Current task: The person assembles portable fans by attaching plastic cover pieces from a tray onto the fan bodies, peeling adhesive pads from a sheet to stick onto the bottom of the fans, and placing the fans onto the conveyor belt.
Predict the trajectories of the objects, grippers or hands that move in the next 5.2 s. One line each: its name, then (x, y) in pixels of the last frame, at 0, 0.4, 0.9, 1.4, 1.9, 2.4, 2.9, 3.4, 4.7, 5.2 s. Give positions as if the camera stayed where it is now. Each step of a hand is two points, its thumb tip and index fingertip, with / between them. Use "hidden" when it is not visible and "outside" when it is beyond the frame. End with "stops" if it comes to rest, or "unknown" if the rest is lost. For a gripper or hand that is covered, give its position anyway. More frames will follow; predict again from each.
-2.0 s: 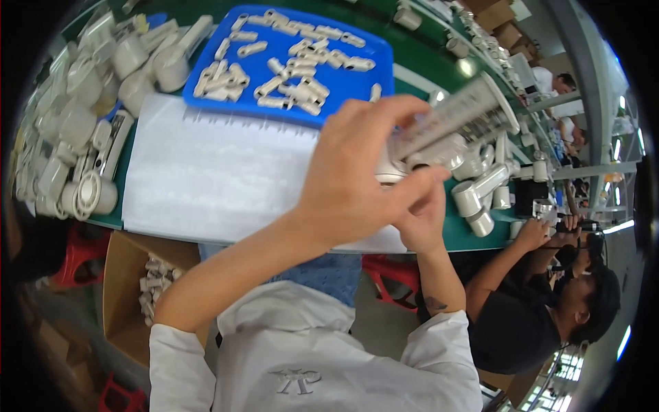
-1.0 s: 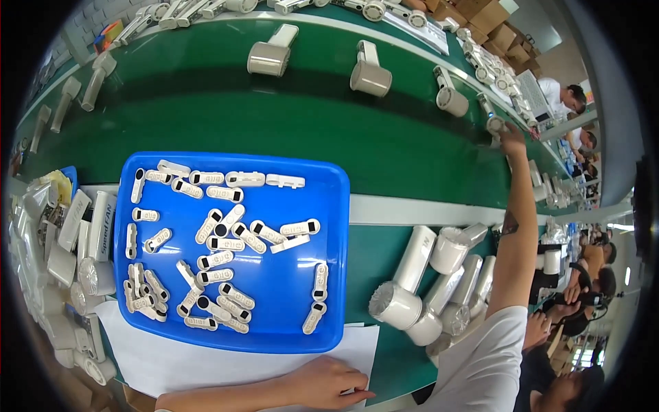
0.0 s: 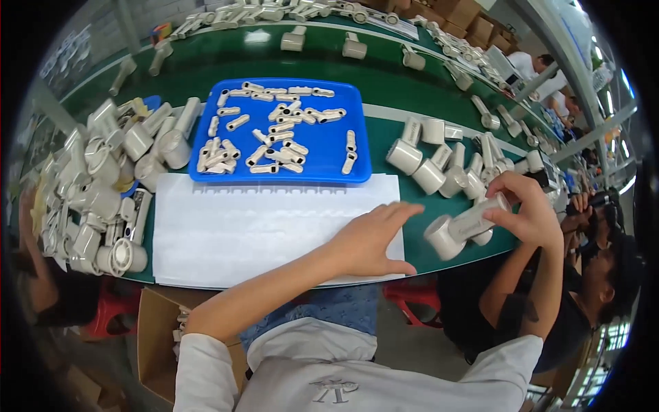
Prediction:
white handheld fan: (463, 227) (339, 233) (297, 215) (310, 209) (310, 208) (303, 204) (323, 230) (325, 223) (306, 224) (327, 261)
small white cover piece with black display: (349, 163) (349, 163) (333, 159) (312, 205) (313, 207) (307, 202) (319, 243) (319, 236) (306, 234) (335, 276)
left hand: (409, 270)/(416, 226) (338, 271)/(332, 222) (290, 243)/(276, 202) (302, 227)/(302, 195) (301, 221)/(301, 200) (299, 218)/(300, 198) (306, 243)/(306, 225) (313, 236)/(306, 215) (306, 234)/(302, 218) (302, 230)/(303, 216)
right hand: (484, 212)/(495, 196) (374, 180)/(375, 175) (341, 168)/(335, 158) (324, 215)/(316, 198) (321, 214)/(314, 200) (324, 211)/(316, 200) (327, 248)/(317, 213) (324, 241)/(319, 210) (321, 229)/(312, 202) (390, 300)/(351, 250)

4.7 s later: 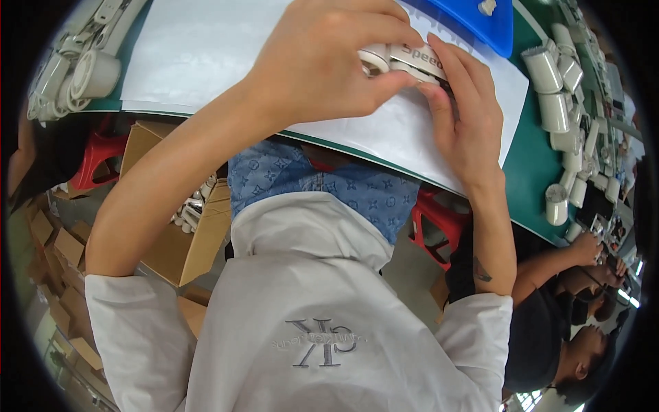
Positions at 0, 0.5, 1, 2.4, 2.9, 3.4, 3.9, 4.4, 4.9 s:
white handheld fan: (404, 62) (488, 150) (480, 306) (527, 205) (516, 212) (519, 219) (519, 212) (490, 366) outside
small white cover piece with black display: (412, 71) (511, 176) hidden hidden hidden hidden hidden (459, 263) hidden
left hand: (421, 68)/(434, 37) (498, 36)/(492, 18) (560, 224)/(523, 223) (486, 127)/(460, 107) (474, 123)/(450, 110) (472, 121)/(456, 105) (462, 125)/(454, 102) (446, 314)/(514, 208) (364, 248)/(471, 25)
right hand: (421, 80)/(431, 35) (571, 287)/(513, 138) outside/(466, 384) (520, 220)/(546, 198) (510, 227)/(536, 207) (516, 232)/(543, 213) (510, 224)/(538, 202) (478, 310)/(527, 174) (465, 274)/(611, 147)

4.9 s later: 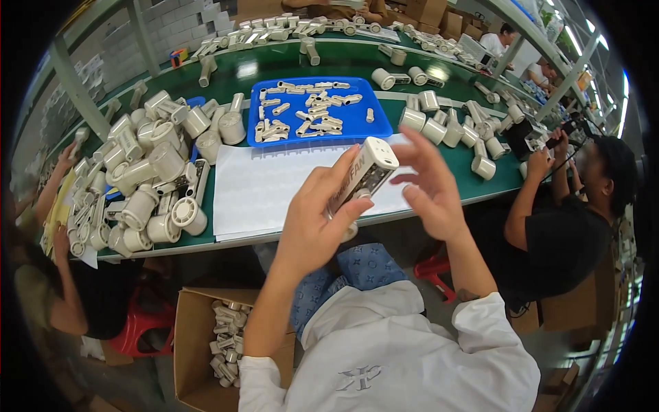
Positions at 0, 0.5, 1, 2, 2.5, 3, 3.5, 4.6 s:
white handheld fan: (358, 185) (351, 167) (344, 168) (357, 113) (383, 79) (429, 60) (407, 53) (407, 53)
white handheld fan: (389, 78) (389, 78) (389, 78) (389, 78) (389, 78) (389, 78) (389, 78) (359, 104)
left hand: (369, 205)/(354, 148) (344, 182)/(342, 160) (337, 185)/(336, 164) (335, 135)/(324, 117) (351, 164)/(346, 155) (373, 183)/(372, 170) (375, 187)/(374, 179) (356, 142)/(344, 103)
right hand: (398, 192)/(397, 133) (361, 179)/(356, 158) (352, 185)/(347, 161) (361, 191)/(365, 137) (392, 134)/(398, 88) (430, 65)/(439, 60) (394, 70)/(383, 58) (371, 124)/(371, 131)

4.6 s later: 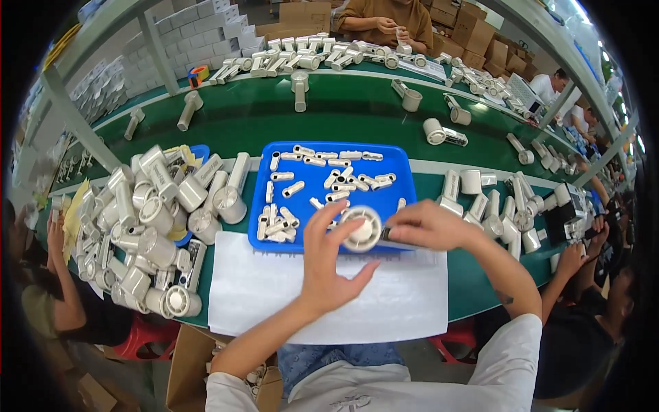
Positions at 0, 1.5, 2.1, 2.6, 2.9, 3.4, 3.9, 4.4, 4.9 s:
white handheld fan: (379, 231) (354, 283) (359, 276) (350, 275) (368, 292) (364, 295) (370, 289) (470, 217) (485, 115)
small white cover piece with black display: (401, 205) (372, 278) (360, 274) (355, 272) (363, 296) (362, 298) (368, 290) (492, 210) hidden
left hand: (370, 258)/(361, 220) (372, 287)/(369, 264) (351, 284)/(352, 267) (342, 280)/(343, 260) (350, 296)/(354, 287) (362, 294)/(356, 277) (364, 289)/(361, 269) (467, 248)/(452, 218) (445, 301)/(428, 307)
right hand: (393, 235)/(392, 234) (384, 279)/(376, 270) (369, 281)/(363, 270) (363, 272)/(359, 264) (365, 301)/(360, 269) (367, 301)/(364, 271) (371, 294)/(368, 260) (466, 243)/(476, 201) (487, 124)/(495, 122)

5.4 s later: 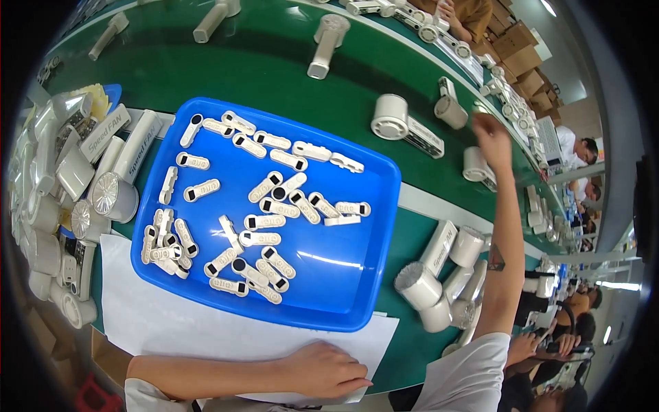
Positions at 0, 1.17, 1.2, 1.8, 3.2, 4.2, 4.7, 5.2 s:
white handheld fan: (404, 124) (301, 287) (300, 285) (301, 294) (306, 336) (298, 322) (282, 320) (285, 350)
small white cover piece with black display: (352, 208) (347, 216) (346, 214) (319, 346) outside (276, 361) (270, 354) (271, 376)
left hand: (365, 385)/(351, 381) (268, 355)/(265, 332) (265, 354)/(262, 332) (266, 366)/(265, 335) (264, 408)/(257, 377) (271, 350)/(271, 339) (259, 343)/(262, 336) (265, 362)/(262, 357)
right hand: (474, 121)/(474, 114) (352, 220)/(347, 201) (350, 218)/(345, 201) (337, 339)/(313, 309) outside/(350, 399) (291, 356)/(285, 344) (290, 346)/(284, 336) (287, 368)/(282, 340)

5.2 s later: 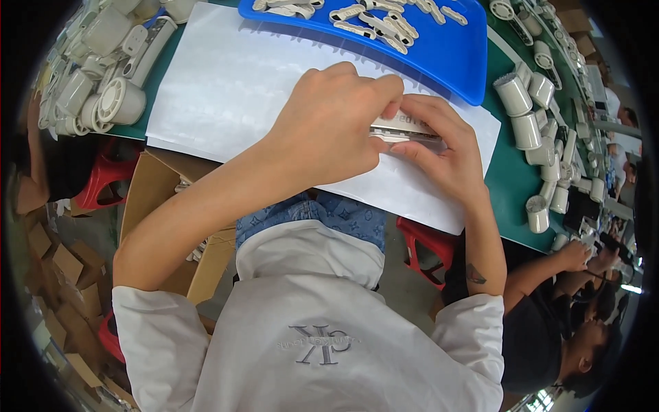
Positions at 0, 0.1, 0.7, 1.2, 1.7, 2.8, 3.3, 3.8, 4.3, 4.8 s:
white handheld fan: (396, 126) (392, 128) (399, 118) (570, 90) (564, 64) (564, 36) stops
white handheld fan: (508, 15) (508, 15) (508, 15) (508, 15) (508, 15) outside (411, 109) (372, 86) (395, 94) (392, 102)
small white cover piece with black display: (389, 137) (385, 140) (393, 127) (584, 108) hidden hidden hidden hidden hidden hidden
small white cover piece with black display: (435, 11) (435, 11) (435, 11) (435, 11) (435, 11) (435, 11) (434, 11) (429, 35) (413, 86) (399, 99)
left hand: (371, 141)/(380, 113) (371, 139)/(385, 110) (378, 128)/(390, 91) (541, 115)/(541, 66) (466, 186)/(443, 183) (477, 180)/(489, 159) (385, 142)/(401, 71) (372, 106)/(362, 21) (403, 106)/(425, 71) (373, 117)/(385, 87)
right hand: (395, 153)/(400, 102) (391, 155)/(396, 104) (400, 141)/(401, 92) (520, 139)/(533, 100) (559, 68)/(564, 76) (504, 16)/(508, 1) (432, 37)/(434, 28) (444, 47)/(443, 24) (434, 103)/(419, 82) (407, 118)/(407, 98)

